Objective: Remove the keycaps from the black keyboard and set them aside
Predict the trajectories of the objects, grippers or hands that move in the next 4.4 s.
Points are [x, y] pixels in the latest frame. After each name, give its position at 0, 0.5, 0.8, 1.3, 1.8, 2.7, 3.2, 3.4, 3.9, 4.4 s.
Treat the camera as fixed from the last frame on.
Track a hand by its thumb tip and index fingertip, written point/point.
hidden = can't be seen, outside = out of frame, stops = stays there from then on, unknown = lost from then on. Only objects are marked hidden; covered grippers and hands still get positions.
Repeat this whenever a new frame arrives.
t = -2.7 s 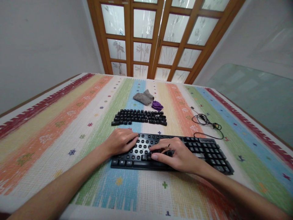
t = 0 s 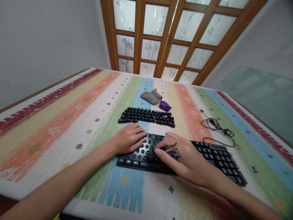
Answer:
thin metal prying tool: [170, 147] [168, 150] [166, 151] [163, 149] [169, 143] [160, 152] [159, 137] [157, 132] [169, 132] [170, 135]
left hand: [146, 140]/[147, 137] [146, 140]/[148, 137] [146, 140]/[148, 137] [146, 140]/[147, 137] [146, 140]/[147, 137] [146, 140]/[148, 137] [146, 140]/[147, 137] [145, 140]/[147, 138] [151, 148]/[155, 137] [150, 149]/[154, 138]
right hand: [157, 151]/[157, 155] [156, 156]/[156, 160] [154, 157]/[154, 159] [153, 157]/[151, 157] [157, 150]/[156, 151] [151, 158]/[151, 160] [150, 145]/[154, 151] [150, 137]/[156, 146] [159, 136]/[153, 135] [160, 139]/[156, 137]

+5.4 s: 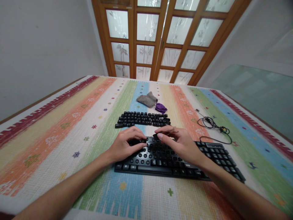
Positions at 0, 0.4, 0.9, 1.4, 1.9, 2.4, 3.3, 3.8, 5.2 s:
thin metal prying tool: [170, 131] [169, 133] [172, 139] [175, 150] [175, 152] [173, 150] [154, 158] [163, 135] [177, 135]
black keycap: [144, 141] [137, 130] [134, 125] [137, 126] hidden hidden hidden [129, 126] [129, 126]
black keycap: [153, 163] [153, 163] [153, 163] [153, 163] [153, 163] [153, 163] hidden hidden [154, 148]
left hand: [147, 145]/[148, 140] [138, 133]/[141, 129] [134, 127]/[137, 124] [136, 127]/[140, 124] [136, 128]/[141, 128] [135, 127]/[138, 128] [137, 127]/[139, 128] [144, 138]/[148, 138] [152, 151]/[156, 147]
right hand: [159, 135]/[154, 134] [159, 136]/[155, 135] [163, 142]/[159, 142] [164, 156]/[161, 154] [165, 157]/[163, 159] [164, 155]/[164, 163] [150, 165]/[150, 169] [157, 138]/[157, 145] [168, 138]/[165, 144]

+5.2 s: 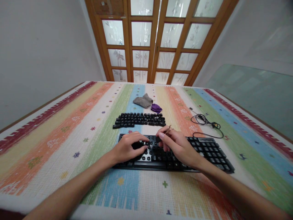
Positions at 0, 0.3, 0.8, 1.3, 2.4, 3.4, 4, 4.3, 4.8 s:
thin metal prying tool: [167, 130] [167, 135] [169, 144] [154, 157] [172, 133] [176, 144] [167, 160] [162, 154] [166, 133]
black keycap: [147, 144] [139, 130] [135, 125] hidden [130, 125] stops
black keycap: [154, 157] [154, 157] [154, 157] hidden [153, 148] [145, 134] [144, 126] hidden hidden
left hand: [147, 147]/[151, 143] [138, 132]/[140, 130] [135, 128]/[137, 126] [135, 126]/[137, 124] [153, 153]/[157, 141] [144, 136]/[145, 134] [144, 128]/[144, 127] [141, 128]/[142, 126] [140, 127]/[142, 125]
right hand: [159, 134]/[158, 139] [159, 140]/[160, 148] [161, 148]/[163, 157] [150, 161]/[150, 165] [163, 136]/[160, 141] [168, 148]/[169, 156] [162, 160]/[159, 163] [158, 157]/[158, 160] [160, 137]/[160, 145]

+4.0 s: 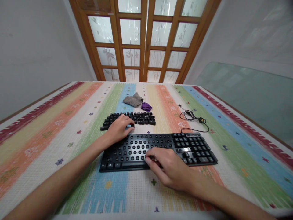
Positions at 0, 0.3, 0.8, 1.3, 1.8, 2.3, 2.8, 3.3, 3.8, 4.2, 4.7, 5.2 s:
thin metal prying tool: [153, 159] [149, 153] [154, 132] [164, 128] [167, 132] [164, 133] [168, 141] [156, 161] [158, 133] [161, 131] [163, 131] [166, 132]
black keycap: [132, 126] hidden hidden hidden [122, 126] stops
black keycap: hidden hidden hidden hidden [146, 142] [145, 140] [135, 127] [131, 125] hidden hidden hidden hidden
left hand: [133, 128]/[133, 126] [131, 128]/[132, 126] [129, 127]/[131, 125] [141, 133]/[143, 129] [148, 146]/[148, 140] [147, 143]/[147, 141] [135, 129]/[137, 128] [133, 128]/[134, 127] [132, 126]/[134, 125] [132, 126]/[134, 126] [132, 127]/[134, 126] [135, 126]/[136, 125]
right hand: [148, 160]/[146, 162] [144, 156]/[145, 159] [148, 136]/[148, 143] [156, 131]/[154, 139] [158, 133]/[155, 143] [155, 135]/[155, 145] [159, 144]/[162, 154] [152, 161]/[150, 165] [151, 139]/[154, 148] [154, 134]/[155, 141] [156, 135]/[156, 143] [158, 136]/[156, 143]

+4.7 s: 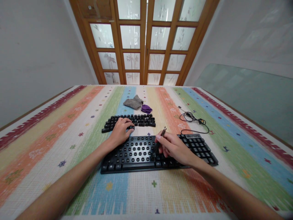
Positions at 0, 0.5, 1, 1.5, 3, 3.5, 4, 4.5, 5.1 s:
thin metal prying tool: [163, 133] [165, 134] [168, 135] [169, 133] [175, 136] [171, 141] [171, 141] [172, 140] [163, 151]
black keycap: hidden hidden [150, 147] [150, 146] [149, 142] [142, 136] [142, 136] [140, 130] [133, 127]
left hand: [133, 129]/[135, 128] [135, 128]/[137, 127] [152, 154]/[153, 143] [152, 150]/[152, 145] [151, 145]/[151, 141] [142, 137]/[144, 136] [142, 138]/[144, 136] [139, 132]/[141, 129] [134, 128]/[136, 127]
right hand: [156, 136]/[156, 144] [157, 137]/[156, 144] [160, 137]/[155, 143] [160, 136]/[157, 142] [166, 137]/[161, 139] [162, 145]/[165, 154] [161, 146]/[165, 155] [163, 142]/[164, 149] [158, 154]/[158, 159]

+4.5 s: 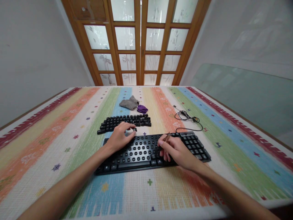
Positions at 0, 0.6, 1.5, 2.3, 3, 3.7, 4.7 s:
thin metal prying tool: [166, 138] [158, 149] [156, 138] [159, 133] [163, 132] stops
black keycap: [135, 130] [129, 127] hidden hidden hidden [128, 128] [128, 128]
black keycap: [153, 156] hidden hidden hidden hidden [148, 145] [147, 141]
left hand: [134, 132]/[136, 129] [130, 129]/[131, 127] [132, 129]/[133, 127] [132, 130]/[133, 127] [131, 129]/[133, 126] [149, 151]/[149, 145] [148, 144]/[150, 141]
right hand: [158, 141]/[159, 148] [152, 153]/[153, 158] [150, 143]/[153, 152] [153, 138]/[155, 145] [155, 135]/[156, 144] [158, 136]/[158, 146] [155, 135]/[155, 144]

